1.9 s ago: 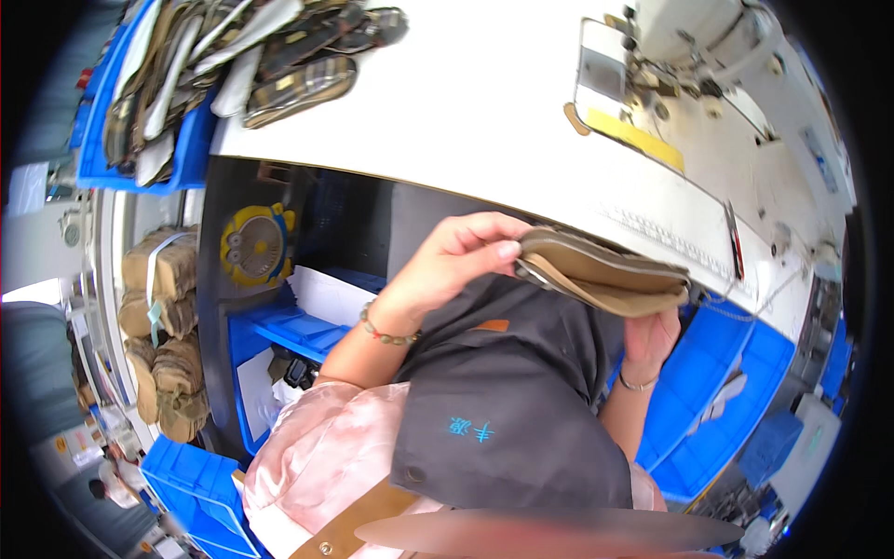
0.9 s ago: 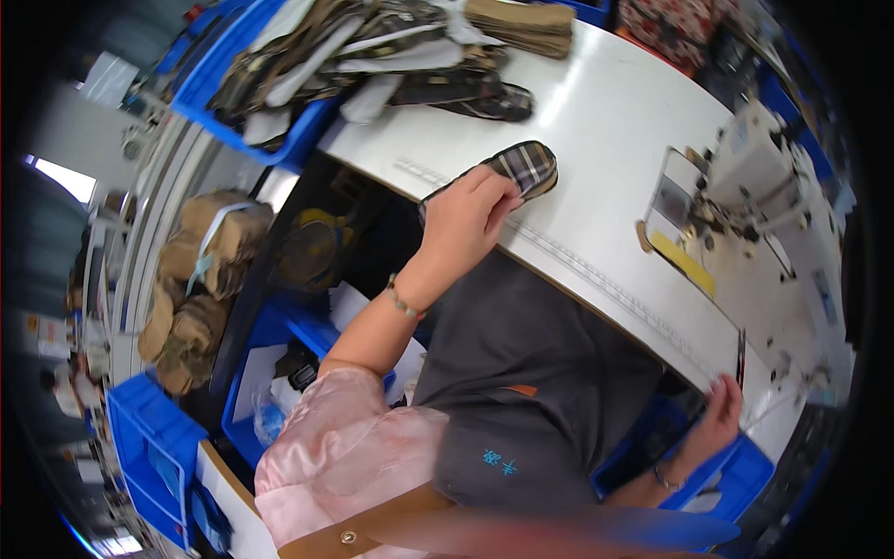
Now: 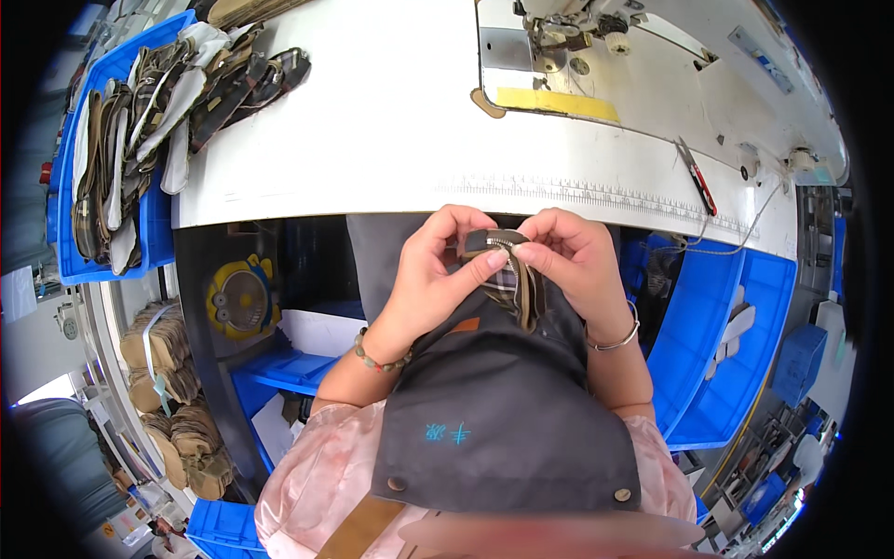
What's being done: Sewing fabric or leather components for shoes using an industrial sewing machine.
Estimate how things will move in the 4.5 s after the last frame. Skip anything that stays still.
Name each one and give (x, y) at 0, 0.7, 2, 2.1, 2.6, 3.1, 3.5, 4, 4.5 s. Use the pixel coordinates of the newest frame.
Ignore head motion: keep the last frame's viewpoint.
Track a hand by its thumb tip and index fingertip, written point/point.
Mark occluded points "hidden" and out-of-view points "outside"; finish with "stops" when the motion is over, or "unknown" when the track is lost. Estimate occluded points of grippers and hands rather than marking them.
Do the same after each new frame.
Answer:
brown plaid zippered pouch: (508, 274) (499, 266) (476, 255) (478, 256) (498, 267) (504, 287) (493, 295) (505, 285) (507, 271)
left hand: (499, 260)/(489, 227) (496, 267)/(486, 239) (426, 256)/(447, 243) (429, 257)/(452, 245) (405, 255)/(421, 233) (498, 283)/(502, 276) (495, 276)/(501, 277) (490, 270)/(499, 274) (500, 282)/(473, 265)
right hand: (520, 249)/(515, 242) (521, 247)/(510, 242) (515, 275)/(516, 250) (515, 275)/(516, 250) (539, 287)/(535, 266) (522, 292)/(520, 286) (521, 285)/(518, 281) (539, 267)/(534, 270) (541, 261)/(534, 260)

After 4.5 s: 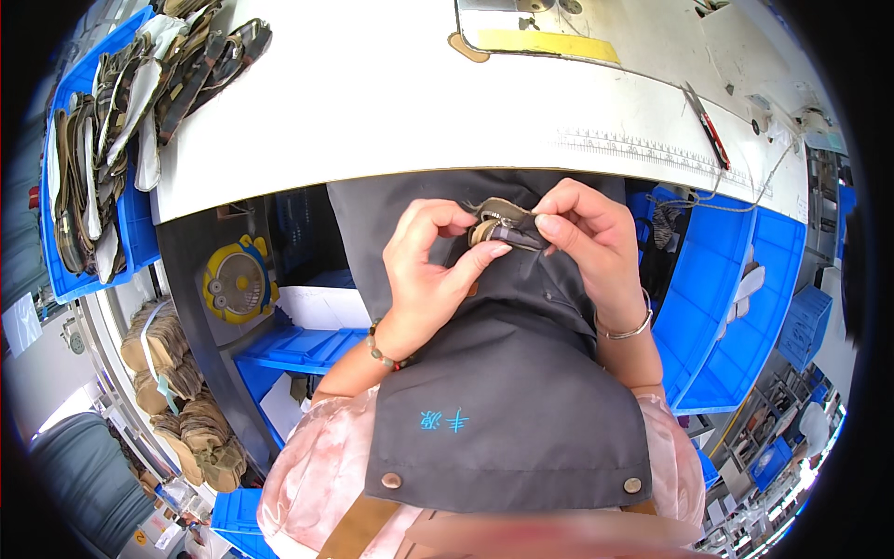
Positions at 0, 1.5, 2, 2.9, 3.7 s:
brown plaid zippered pouch: (503, 232) (499, 243) (504, 242) (498, 253) (497, 252)
red-handled thread snips: (708, 129) (702, 121) (641, 176) (538, 223) (533, 215)
left hand: (497, 244)/(465, 227) (484, 220)/(501, 226) (494, 224)/(506, 221) stops
right hand: (540, 219)/(533, 219) (701, 119)/(704, 109) (647, 171)/(636, 143) (542, 238)/(545, 210) (532, 225)/(536, 201)

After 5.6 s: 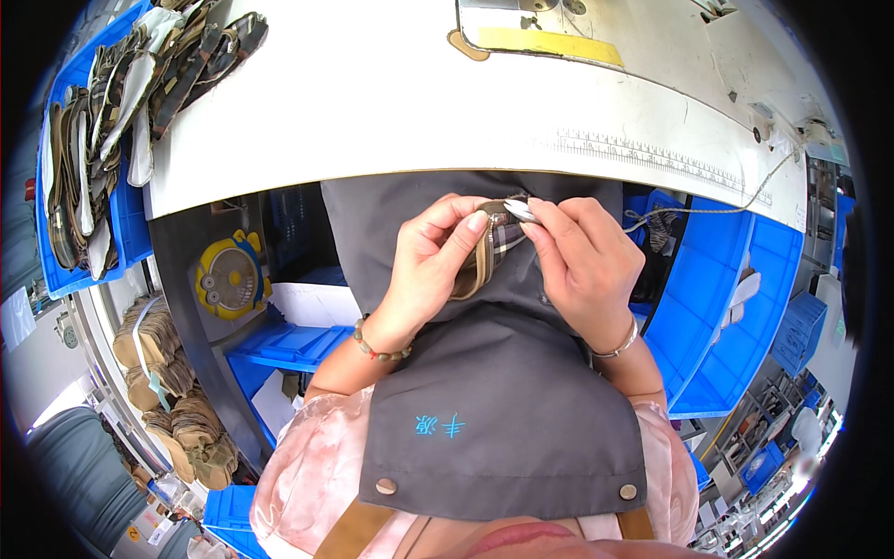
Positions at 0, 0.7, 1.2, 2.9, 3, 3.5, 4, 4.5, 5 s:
brown plaid zippered pouch: (490, 245) (489, 238) (478, 230) (469, 272) (469, 270) (479, 255) stops
red-handled thread snips: (532, 215) (500, 275) (488, 274) (525, 223) (525, 220) (522, 207) (535, 237) (522, 241) (529, 214)
left hand: (481, 215)/(500, 208) (477, 213)/(495, 206) (470, 234)/(471, 209) (458, 259)/(475, 230) (456, 258)/(474, 226) (479, 264)/(481, 246) stops
right hand: (532, 229)/(538, 204) (472, 276)/(503, 239) (472, 276)/(477, 258) (502, 239)/(512, 256) (502, 235)/(512, 253) (494, 228)/(499, 243) (550, 239)/(537, 211) (542, 251)/(535, 232) (533, 232)/(535, 213)

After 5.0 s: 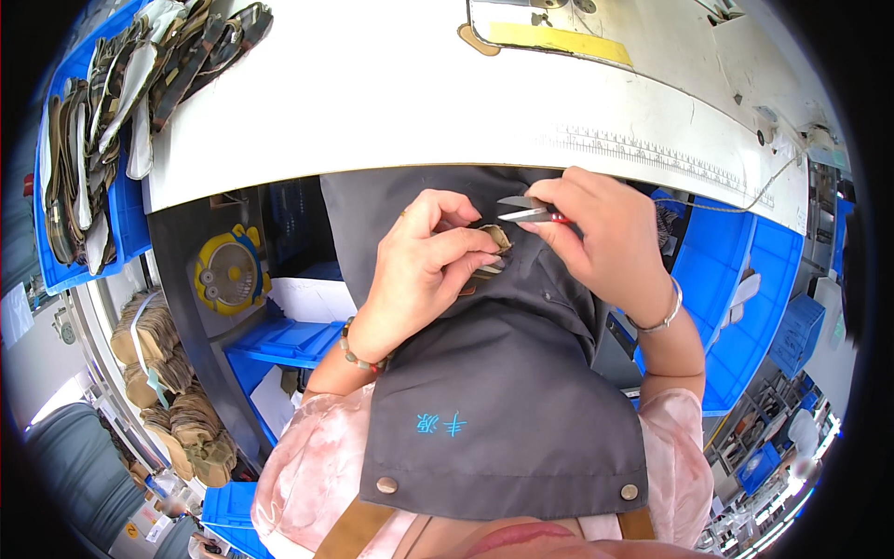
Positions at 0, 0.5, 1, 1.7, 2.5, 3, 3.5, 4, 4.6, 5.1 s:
brown plaid zippered pouch: (487, 256) (486, 246) (470, 253) (433, 46) (480, 8) (491, 13) (495, 17) (498, 11) (499, 4) outside
red-handled thread snips: (538, 211) (536, 219) (553, 232) (707, 89) stops
left hand: (483, 258)/(489, 249) (489, 267)/(493, 244) (452, 225)/(460, 231) (491, 34)/(489, 23) (469, 57)/(487, 37) (470, 28)/(511, 5) (486, 18)/outside (469, 24)/outside (487, 16)/(501, 3) (507, 26)/(520, 7)
right hand: (541, 230)/(543, 210) (513, 228)/(521, 233) (525, 235)/(526, 234) (571, 62)/(570, 53) (542, 65)/(533, 49) (550, 52)/(537, 32) unknown

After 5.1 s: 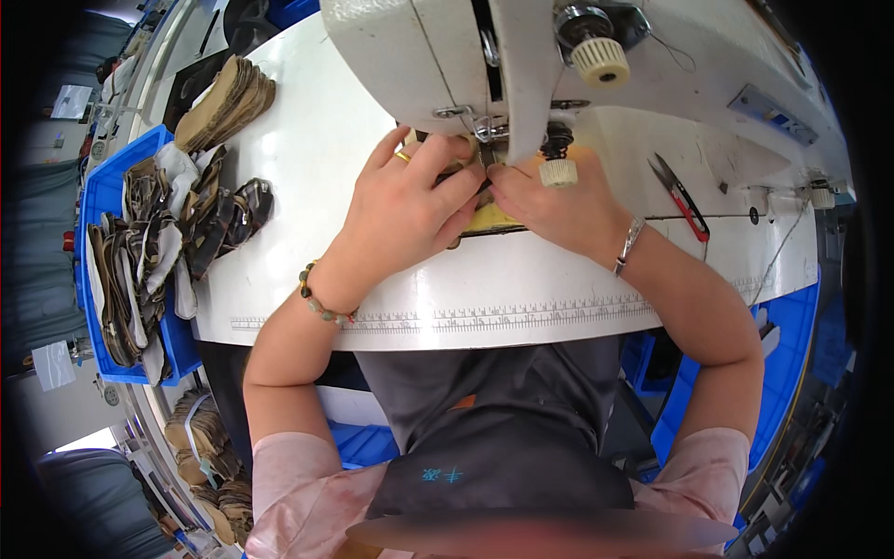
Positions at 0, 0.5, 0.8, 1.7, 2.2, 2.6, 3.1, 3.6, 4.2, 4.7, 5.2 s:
brown plaid zippered pouch: (453, 162) (447, 151) (442, 152) (444, 155) (443, 153) (433, 145) (431, 146) (406, 143) (406, 147) (409, 154) (409, 160)
left hand: (466, 198)/(472, 179) (462, 195)/(470, 176) (465, 185)/(469, 171) (472, 210)/(484, 193) (460, 215)/(488, 191) (452, 190)/(475, 165) (449, 184)/(471, 156) (456, 167)/(473, 161) (462, 175)/(480, 168) (460, 185)/(463, 168) (465, 203)/(469, 160)
right hand: (509, 191)/(508, 183) (498, 212)/(499, 207) (501, 207)/(500, 203) (513, 236)/(499, 209) (511, 232)/(507, 218) (510, 206)/(492, 181) (516, 211)/(487, 174) (522, 208)/(494, 185) (520, 201)/(496, 181) (508, 192)/(519, 188) (520, 196)/(510, 189)

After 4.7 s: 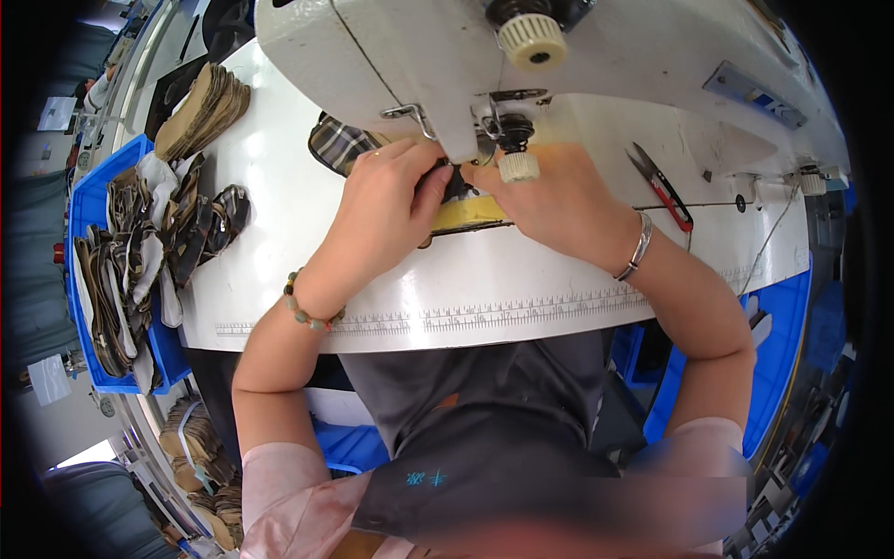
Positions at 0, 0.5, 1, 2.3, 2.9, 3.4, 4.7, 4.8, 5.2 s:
brown plaid zippered pouch: (384, 154) (385, 160) (384, 161) (381, 173) (369, 158) (370, 158) (367, 159) (367, 158) (370, 165)
left hand: (436, 183)/(439, 166) (441, 201)/(444, 158) (453, 201)/(446, 157) (441, 172)/(440, 156) (432, 198)/(450, 171) (440, 190)/(454, 167) (424, 184)/(448, 164) (423, 185)/(448, 165) (435, 179)/(455, 160)
right hand: (485, 188)/(496, 184) (497, 191)/(488, 185) (503, 186)/(494, 182) (466, 189)/(493, 178) (489, 206)/(480, 199) (488, 209)/(478, 202) (486, 199)/(494, 201) (487, 199)/(492, 200) (495, 199)/(493, 200)

